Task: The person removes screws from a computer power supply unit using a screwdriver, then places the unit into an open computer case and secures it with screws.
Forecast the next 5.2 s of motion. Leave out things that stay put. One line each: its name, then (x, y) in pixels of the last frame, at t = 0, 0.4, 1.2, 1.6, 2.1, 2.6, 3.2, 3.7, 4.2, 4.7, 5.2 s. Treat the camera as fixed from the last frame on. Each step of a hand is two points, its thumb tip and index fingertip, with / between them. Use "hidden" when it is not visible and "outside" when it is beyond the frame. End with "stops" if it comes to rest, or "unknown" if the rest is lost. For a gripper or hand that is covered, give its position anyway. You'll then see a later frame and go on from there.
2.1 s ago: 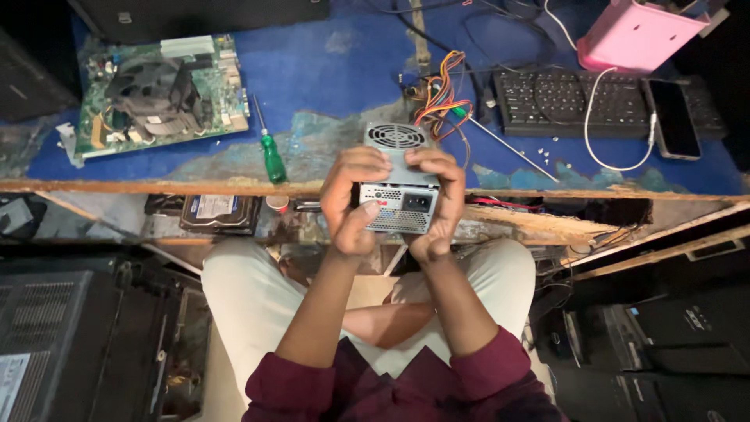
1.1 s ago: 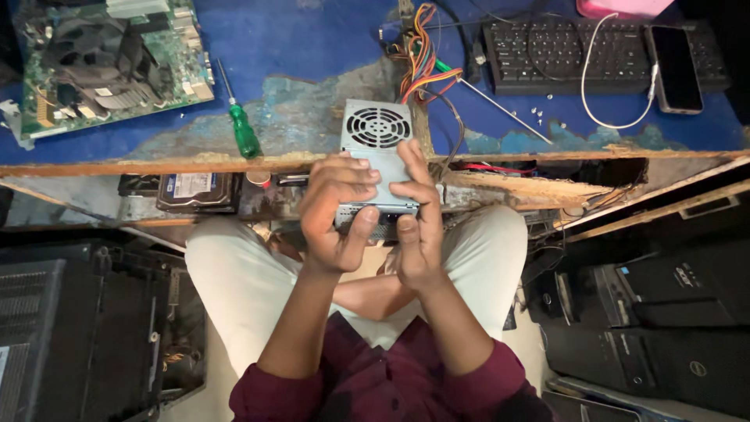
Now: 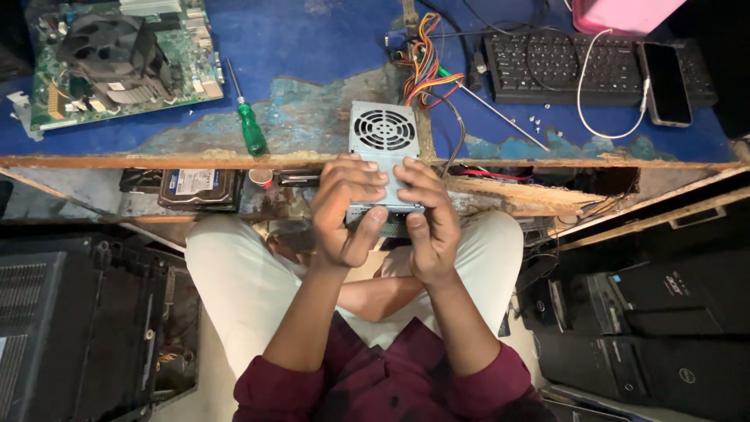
grey metal power supply unit with coloured wires: (384, 162) (382, 165) (365, 119) (371, 115) (365, 108) (374, 93) (369, 97) (368, 101) (377, 98) (362, 104) (367, 101)
left hand: (383, 207)/(377, 195) (380, 207)/(376, 193) (351, 168)/(355, 149) (370, 183)/(373, 146) (346, 162)/(305, 104) (322, 138)/(304, 104) (343, 131)/(293, 82) (342, 135)/(289, 83) (330, 135)/(292, 86) (328, 133)/(287, 80) (329, 127)/(292, 86)
right hand: (412, 214)/(402, 193) (415, 207)/(402, 193) (360, 192)/(372, 150) (380, 174)/(376, 135) (352, 165)/(321, 98) (273, 136)/(235, 113) (219, 103)/(225, 106) (229, 106)/(232, 108) (263, 85)/(241, 64) (307, 70)/(304, 68) (301, 58)/(299, 55)

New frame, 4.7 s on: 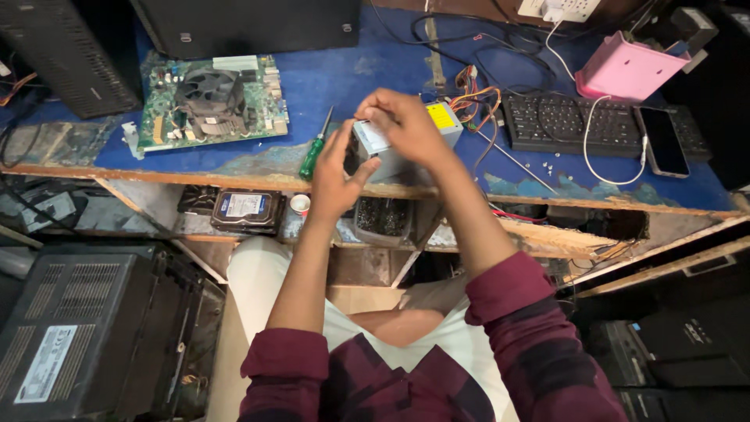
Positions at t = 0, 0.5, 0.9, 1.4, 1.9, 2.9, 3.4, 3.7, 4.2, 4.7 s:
left hand: (379, 159)/(351, 117) (380, 155)/(354, 122) (382, 156)/(352, 116) (384, 158)/(354, 121) (390, 174)/(364, 129) (394, 191)/(394, 157) (386, 165)/(359, 120) (384, 165)/(357, 122) stops
right hand: (368, 110)/(365, 109) (364, 101)/(362, 99) (364, 107)/(361, 107) (365, 110)/(365, 107) (386, 129)/(382, 131) (416, 164)/(413, 158) (391, 151)/(375, 142) (380, 147)/(371, 138) (382, 146)/(372, 138) (391, 142)/(377, 115)

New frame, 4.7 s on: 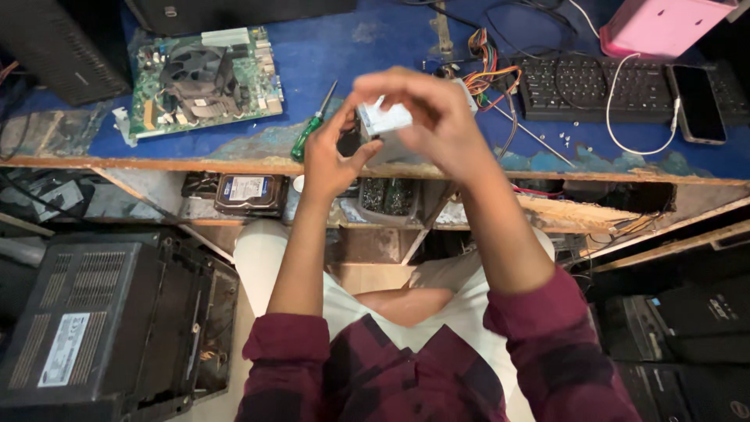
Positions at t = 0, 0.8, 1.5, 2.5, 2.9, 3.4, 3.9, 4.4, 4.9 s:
green-handled screwdriver: (315, 122) (315, 122) (317, 114) (407, 32) (392, 33) (389, 36) (386, 42) (363, 35) (383, 40)
right hand: (380, 123)/(362, 93) (478, 367)/(430, 333) (291, 159)/(293, 150) outside outside outside outside outside outside

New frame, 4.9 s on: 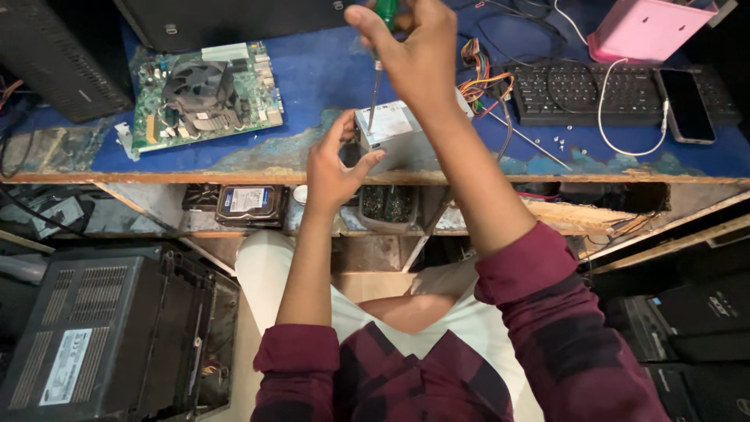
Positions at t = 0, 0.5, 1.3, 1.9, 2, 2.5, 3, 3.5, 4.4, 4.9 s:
green-handled screwdriver: (380, 54) (385, 53) (394, 8) (390, 124) (391, 125) (381, 135) (387, 131) (389, 121) (393, 131) (357, 173)
left hand: (383, 153)/(352, 111) (384, 153)/(354, 112) (383, 155)/(353, 113) (382, 155)/(352, 112) (382, 156)/(352, 112) (380, 155)/(352, 111) (378, 156)/(351, 111) (381, 157)/(350, 111) (374, 148)/(357, 103) (367, 142)/(358, 94)
right hand: (356, 10)/(379, 14) outside/(387, 1) (389, 36)/(386, 29) (375, 140)/(373, 131) (375, 141)/(373, 131) (364, 140)/(378, 131) (369, 139)/(384, 133) (366, 134)/(378, 132) (367, 137)/(373, 132) (345, 174)/(345, 169)

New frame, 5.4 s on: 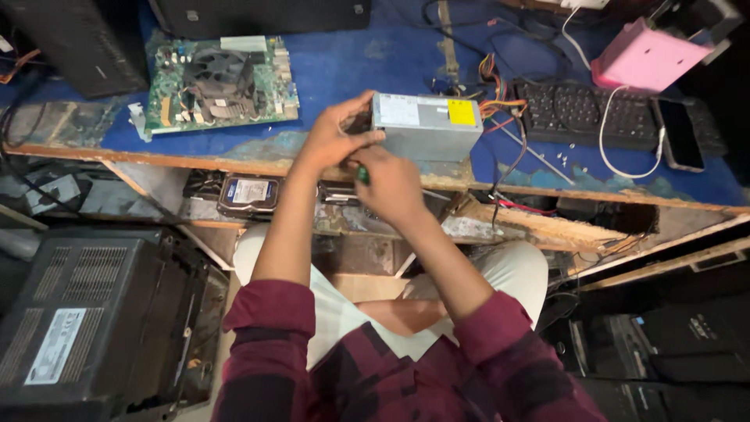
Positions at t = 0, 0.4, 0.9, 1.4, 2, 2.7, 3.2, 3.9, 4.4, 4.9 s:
green-handled screwdriver: (363, 173) (414, 92) (404, 99) (409, 92) (408, 90) (401, 99) (401, 93) stops
right hand: (360, 167)/(358, 156) (390, 105)/(391, 101) (382, 113)/(382, 107) (388, 105)/(389, 103) (382, 108)/(386, 107) (382, 118)/(381, 113) (379, 115)/(379, 108) (379, 114)/(379, 106) (380, 115)/(379, 108) (378, 117)/(386, 109)

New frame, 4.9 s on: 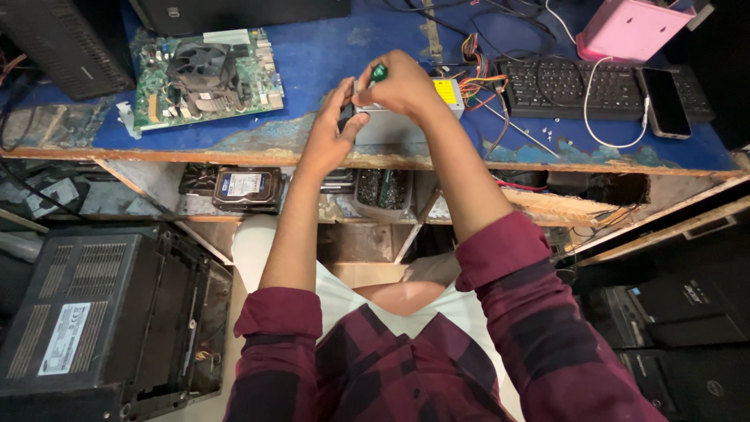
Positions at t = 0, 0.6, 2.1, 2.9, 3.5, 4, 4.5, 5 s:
green-handled screwdriver: (379, 74) (381, 74) (389, 39) (377, 40) (357, 28) (351, 30) (363, 29) (371, 33)
left hand: (368, 117)/(351, 77) (366, 116)/(350, 97) (366, 118)/(354, 101) (367, 117)/(356, 98) stops
right hand: (360, 100)/(368, 92) (362, 100)/(371, 91) outside outside outside (334, 2)/outside outside outside

